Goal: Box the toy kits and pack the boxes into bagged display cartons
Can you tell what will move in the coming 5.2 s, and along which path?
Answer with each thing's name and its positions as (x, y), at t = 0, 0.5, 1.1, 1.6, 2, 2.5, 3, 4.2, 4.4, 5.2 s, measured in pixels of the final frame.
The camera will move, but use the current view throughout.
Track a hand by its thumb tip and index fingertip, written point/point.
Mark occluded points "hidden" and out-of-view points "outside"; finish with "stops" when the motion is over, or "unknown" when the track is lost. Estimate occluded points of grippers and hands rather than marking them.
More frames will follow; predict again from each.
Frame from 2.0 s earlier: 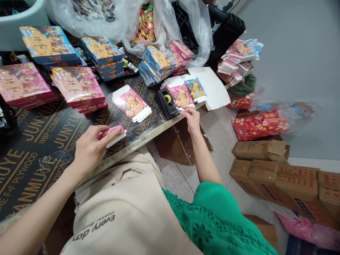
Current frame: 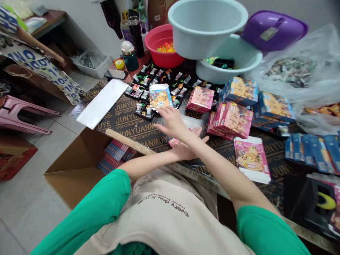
pink toy box: (178, 141) (188, 142) (199, 144) (203, 149) (208, 156) (210, 165) (213, 163) (229, 175) (226, 174) (242, 184)
black tray of toys: (144, 110) (143, 110) (139, 122) (206, 155) (235, 173) (226, 177) (229, 168) hidden hidden hidden
right hand: (156, 125)/(155, 111) (141, 120)/(140, 102) (142, 129)/(137, 111) (203, 167)/(206, 137) (228, 183)/(242, 158) (219, 186)/(222, 160) (231, 168)/(229, 160) (241, 171)/(234, 169) (232, 169)/(233, 167) (284, 205)/(285, 196)

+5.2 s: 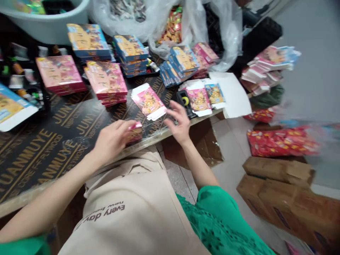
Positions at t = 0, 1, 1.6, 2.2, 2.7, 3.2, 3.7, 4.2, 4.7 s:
pink toy box: (133, 132) (135, 127) (136, 125) (122, 137) (50, 63) (55, 62) stops
pink toy box: (199, 99) (199, 99) (199, 99) (197, 98) (200, 91) (154, 109) (101, 124) (123, 130) (124, 132)
left hand: (131, 130)/(138, 123) (131, 131)/(139, 125) (127, 130)/(135, 124) (116, 140)/(125, 132) (53, 78)/(59, 71) (122, 133)/(117, 89) (108, 140)/(112, 112) (105, 120)/(112, 121) (112, 123)/(113, 126)
right hand: (166, 120)/(165, 113) (196, 120)/(195, 122) (141, 129)/(133, 130) (197, 95)/(199, 92) (190, 86)/(202, 87) (150, 106)/(156, 100) (114, 122)/(116, 87) (131, 123)/(128, 125) (136, 118)/(128, 120)

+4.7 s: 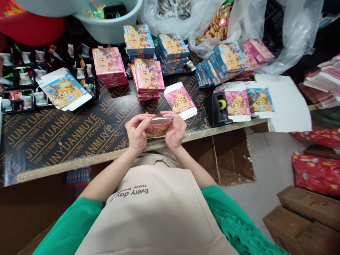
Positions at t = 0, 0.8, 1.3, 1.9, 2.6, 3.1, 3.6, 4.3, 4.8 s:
pink toy box: (158, 127) (162, 129) (162, 126) (163, 127) (164, 123) (164, 128) (128, 127) (123, 125) (123, 125)
black tray of toys: hidden hidden hidden hidden hidden hidden hidden (76, 87) (81, 93)
bunch of flat blue boxes: (64, 89) (64, 89) (64, 89) (64, 89) (64, 89) (64, 89) (56, 97) (44, 109) (48, 143)
left hand: (150, 118)/(150, 120) (162, 131)/(156, 131) (154, 126)/(169, 121) (154, 128)/(169, 122) (155, 126)/(164, 121) (155, 128)/(163, 127) unknown
right hand: (172, 116)/(163, 117) (167, 134)/(164, 127) (226, 121)/(226, 119) (228, 127)/(227, 131) (178, 118)/(160, 128) (173, 129)/(170, 125) (135, 134)/(129, 121) (85, 99)/(75, 77) (87, 105)/(80, 85)

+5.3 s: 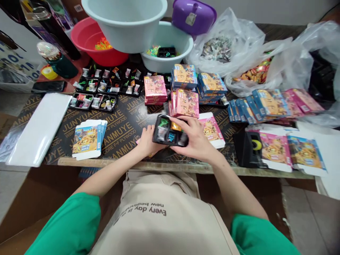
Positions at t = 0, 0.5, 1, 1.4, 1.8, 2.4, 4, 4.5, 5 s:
pink toy box: (144, 144) (167, 146) (176, 149) (174, 154) (177, 148) (192, 154) (192, 157) (196, 150) (195, 155)
black tray of toys: (171, 131) (200, 151) (195, 150) (192, 159) (194, 147) (192, 143) hidden hidden hidden
left hand: (167, 141)/(163, 125) (165, 152)/(179, 132) (171, 155)/(179, 138) (174, 164)/(184, 144) (180, 158)/(188, 137) (181, 148)/(182, 146) (182, 151)/(182, 155) (188, 150)/(204, 138) (188, 157)/(203, 152)
right hand: (174, 143)/(169, 118) (199, 162)/(202, 142) (196, 162)/(196, 140) (187, 167)/(183, 143) (195, 148)/(193, 140) (206, 135)/(197, 137) (198, 150)/(198, 150) unknown

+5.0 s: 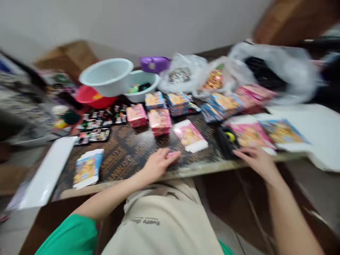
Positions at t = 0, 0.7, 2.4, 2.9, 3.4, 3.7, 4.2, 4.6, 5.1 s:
pink toy box: (171, 157) (177, 156) (130, 115) (134, 111) stops
large white display carton: (316, 135) (316, 135) (326, 137) (329, 136) outside (179, 84) (154, 143) (139, 170) (139, 169)
left hand: (168, 162)/(179, 154) (169, 158)/(182, 153) (131, 122)/(131, 116) (141, 122)/(142, 115) (168, 124)/(165, 109) (190, 118)/(182, 97) (121, 146)/(123, 143) (122, 166)/(121, 156) (123, 151)/(116, 143)
right hand: (235, 154)/(238, 157) (242, 164)/(243, 167) (317, 146)/(336, 146) (320, 157)/(324, 156) outside (188, 155)/(185, 145) (184, 135)/(183, 126) (152, 161)/(149, 151) (143, 146)/(145, 136)

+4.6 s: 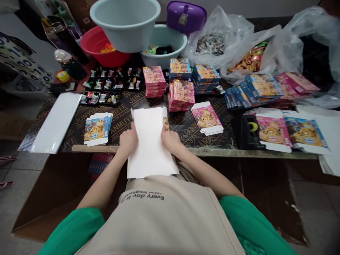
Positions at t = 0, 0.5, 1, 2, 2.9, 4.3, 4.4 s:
large white display carton: (151, 142) (150, 141) (148, 143) (147, 148) (142, 79) (173, 146) (172, 146)
left hand: (136, 135)/(134, 125) (136, 121)/(129, 111) unknown
right hand: (166, 136)/(164, 126) (159, 119)/(161, 109) (157, 109)/(160, 115) (154, 118)/(153, 116) (140, 152)/(134, 136) (188, 117)/(191, 127) (192, 114)/(191, 126)

